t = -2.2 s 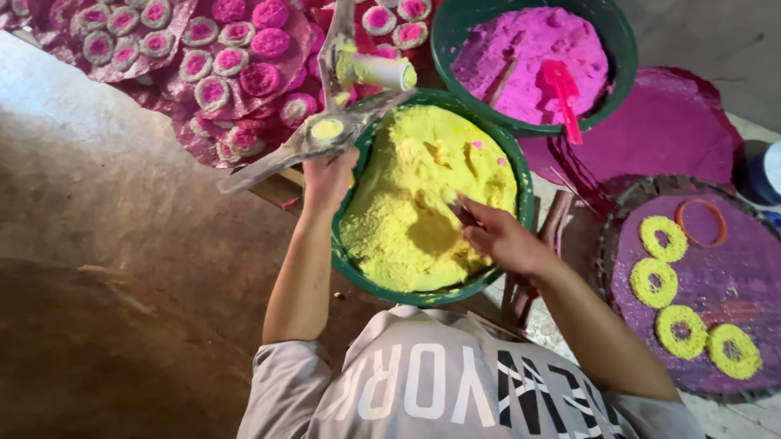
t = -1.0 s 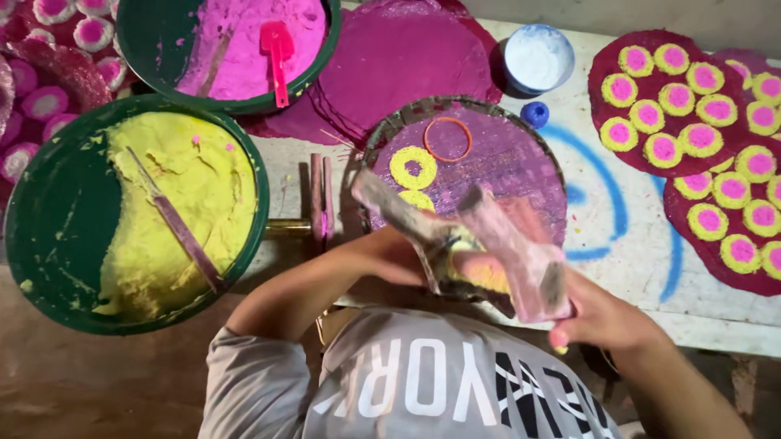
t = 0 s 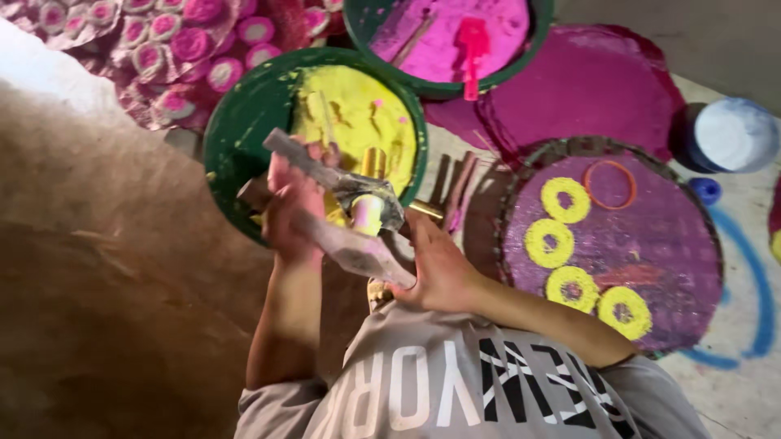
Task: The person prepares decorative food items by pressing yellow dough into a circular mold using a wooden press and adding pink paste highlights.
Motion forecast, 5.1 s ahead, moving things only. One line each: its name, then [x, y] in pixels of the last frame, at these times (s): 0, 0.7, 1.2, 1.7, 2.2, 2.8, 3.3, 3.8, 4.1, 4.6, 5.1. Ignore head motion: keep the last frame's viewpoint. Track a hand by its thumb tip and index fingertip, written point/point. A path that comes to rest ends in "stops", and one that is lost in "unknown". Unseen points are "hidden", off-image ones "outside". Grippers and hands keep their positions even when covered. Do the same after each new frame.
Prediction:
wooden dough press with brass barrel: [364, 213] [367, 90] [728, 168] outside [701, 269] [575, 245] [575, 219] [573, 221] [565, 198] [601, 225] [746, 262]
orange ring mold: [610, 184] [610, 184] [610, 184] [610, 184] [610, 184] [610, 184] [610, 184] [610, 184] [610, 184] [610, 184] [543, 224]
round woven tray with purple mesh: [610, 250] [610, 250] [610, 250] [574, 238] [570, 228] [582, 211] stops
left hand: [290, 189]/[289, 131] [262, 67]/[260, 37] [499, 134]/[503, 119] [479, 217]/[474, 201] [484, 231]/[467, 198] [511, 165]/[556, 138] [496, 136]/[515, 129] [505, 141]/[514, 143] [503, 118]/[514, 123] [537, 139]/[566, 146] [519, 258]/[548, 194]
right hand: [390, 285]/[405, 204] [385, 139]/[380, 139] [625, 276]/[644, 177] [723, 367]/[744, 311] [662, 336]/[662, 281] [650, 291]/[596, 304] [630, 244]/[616, 259] [621, 242]/[606, 276] [604, 226]/[589, 245] [656, 252]/[648, 291] outside/[693, 307]

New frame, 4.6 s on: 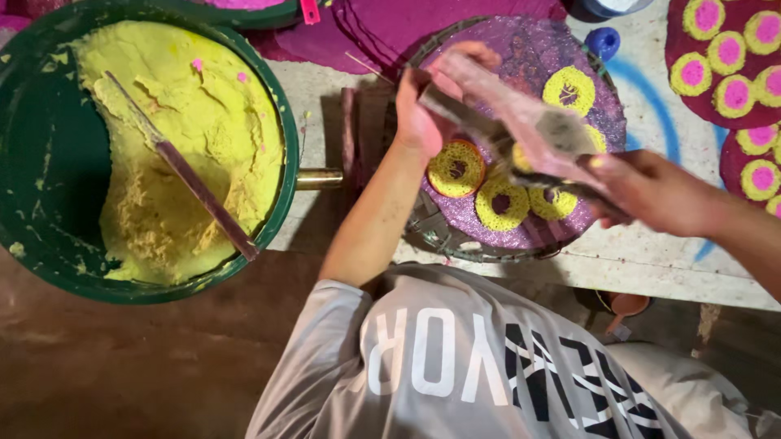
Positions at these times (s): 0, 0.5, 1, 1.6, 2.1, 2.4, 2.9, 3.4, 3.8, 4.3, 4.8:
wooden dough press with brass barrel: [531, 144] [690, 145] [733, 154] [589, 132] [556, 120] [553, 102] [572, 122] [716, 138] [731, 145] [468, 288] [285, 423]
orange ring mold: [455, 168] [463, 171] [518, 130] [516, 143] [516, 143] [516, 143] [516, 143] [521, 142] [481, 95] [473, 99] [473, 99]
left hand: [429, 58]/[467, 56] [454, 204]/[463, 122] [502, 165]/[521, 82] [478, 14]/[530, 24] [446, 45]/[465, 53] [457, 18]/[470, 29] [478, 53]/[500, 57] [508, 178]/[525, 93] [474, 132]/[472, 40] [421, 289]/[460, 220] [248, 393]/[263, 346]
right hand: [594, 157]/[592, 194] outside/[639, 203] outside/[666, 203] [638, 136]/[613, 192] [599, 126]/[607, 185] [599, 113]/[591, 130] [627, 133]/[627, 177] outside/[684, 207] outside/[691, 204] [542, 351]/[578, 264] outside/[367, 406]

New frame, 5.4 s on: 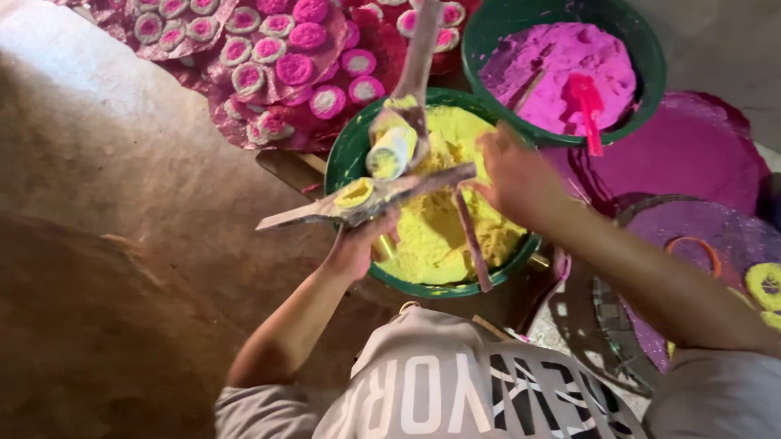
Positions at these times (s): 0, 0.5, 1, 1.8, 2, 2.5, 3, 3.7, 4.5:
wooden dough press with brass barrel: [372, 183] [355, 169] [398, 209] [379, 151] [374, 146] [399, 201] [393, 188] [366, 145] [559, 255]
wooden-handled knife: [467, 226] [560, 188] [482, 215] [440, 205] [451, 204] [521, 206] [482, 184] [441, 182] hidden
left hand: [392, 219]/[392, 212] [356, 173]/[331, 130] [404, 222]/[412, 185] [383, 166]/[367, 139] [377, 160]/[356, 130] [406, 220]/[399, 178] [404, 202]/[397, 160] [372, 161]/[352, 120] [512, 305]/[530, 268]
right hand: [466, 185]/[486, 140] [570, 205]/[550, 190] [431, 231]/[419, 210] [444, 208]/[439, 186] [461, 216]/[448, 193] [453, 226]/[449, 215] [427, 205]/[424, 197] [440, 198]/[426, 169] [696, 239]/[645, 165]

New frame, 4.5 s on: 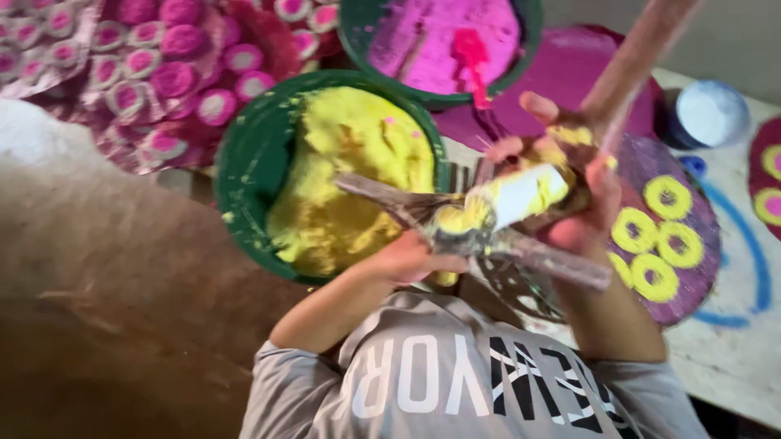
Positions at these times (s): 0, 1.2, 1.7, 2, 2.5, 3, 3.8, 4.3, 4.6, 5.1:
wooden dough press with brass barrel: [494, 210] outside [762, 239] [657, 245] [660, 197] [614, 190] [623, 183] [749, 247] outside outside
orange ring mold: hidden [596, 195] [610, 195] [595, 212] [595, 212] [595, 212] [595, 212] [592, 210] [597, 211] [559, 187]
left hand: [465, 267]/[479, 226] [573, 184]/[565, 173] [600, 176]/[586, 163] [608, 140]/[670, 127] [591, 129]/[610, 110] [538, 117]/[558, 115] [555, 107]/[577, 111] [609, 210]/[595, 159] [597, 242]/[595, 174] [565, 211]/[550, 142]
right hand: [605, 170]/[555, 102] outside/[735, 291] [745, 311]/[698, 275] [695, 282]/[623, 305] [732, 227]/[688, 252] [660, 204]/[633, 240] [663, 210]/[649, 253] outside/[736, 295] outside/[732, 303] outside/[749, 341]

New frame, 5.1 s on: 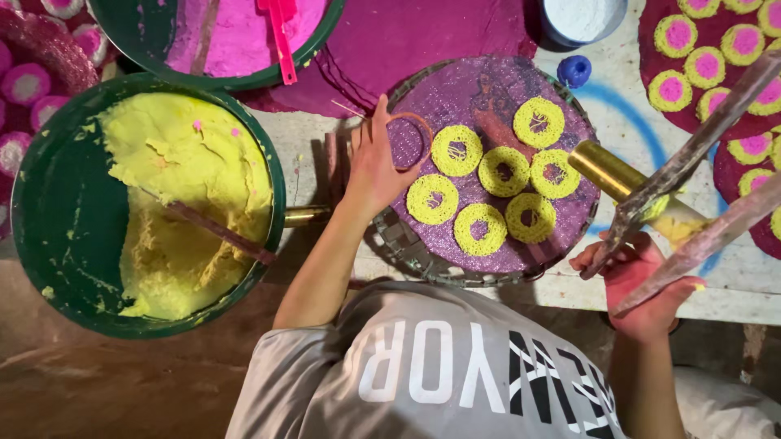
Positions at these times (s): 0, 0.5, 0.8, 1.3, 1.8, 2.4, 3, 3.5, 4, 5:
wooden dough press with brass barrel: [659, 207] [636, 214] [630, 211] [620, 221] [474, 210] [420, 179] [418, 164] [474, 136] [541, 144] [596, 134]
orange ring mold: [405, 141] [411, 159] [411, 159] [424, 189] hidden hidden [416, 194] [416, 194] [419, 197] [464, 115]
round woven tray with purple mesh: [482, 171] [487, 175] [503, 175] [493, 176] stops
left hand: [423, 165]/[378, 90] [379, 168]/[375, 147] [423, 218]/[384, 172] [438, 217]/[399, 153] [349, 139]/[422, 94] [309, 131]/[328, 132] [315, 108]/[330, 114] [359, 94]/[400, 87] [432, 223]/[410, 152] [473, 92]/[455, 49]
right hand: [710, 285]/[620, 257] [685, 292]/[599, 237] [678, 289]/[587, 240] [669, 298]/[582, 240] [539, 231]/[522, 265] [465, 186]/[494, 227] [460, 175]/[477, 196] [523, 150]/[536, 162] [611, 188]/[551, 176] [642, 172]/[588, 183]

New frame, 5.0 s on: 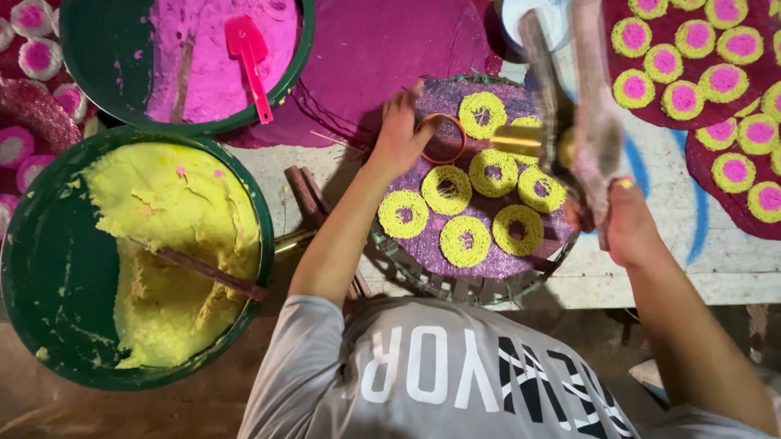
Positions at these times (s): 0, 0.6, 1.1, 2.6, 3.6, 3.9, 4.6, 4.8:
wooden dough press with brass barrel: [571, 144] [444, 122] [453, 107] [651, 180] [652, 188] [654, 184] [644, 180] [539, 198]
orange ring mold: [441, 138] [436, 147] [436, 147] [448, 141] [450, 141] [447, 139] [400, 160] [393, 178]
left hand: [447, 115]/[425, 75] [320, 63]/[357, 77] [345, 57]/[370, 71] [459, 129]/[464, 133] [462, 160]/[442, 112] [462, 161]/[434, 103] [410, 159]/[369, 115] [442, 230]/[416, 164]
right hand: [621, 178]/[571, 191] [480, 118]/[506, 158] [488, 110]/[499, 130] [683, 236]/[608, 236] [673, 238]/[604, 242] [674, 239]/[604, 241] [666, 240]/[603, 240] [562, 265]/[555, 251]

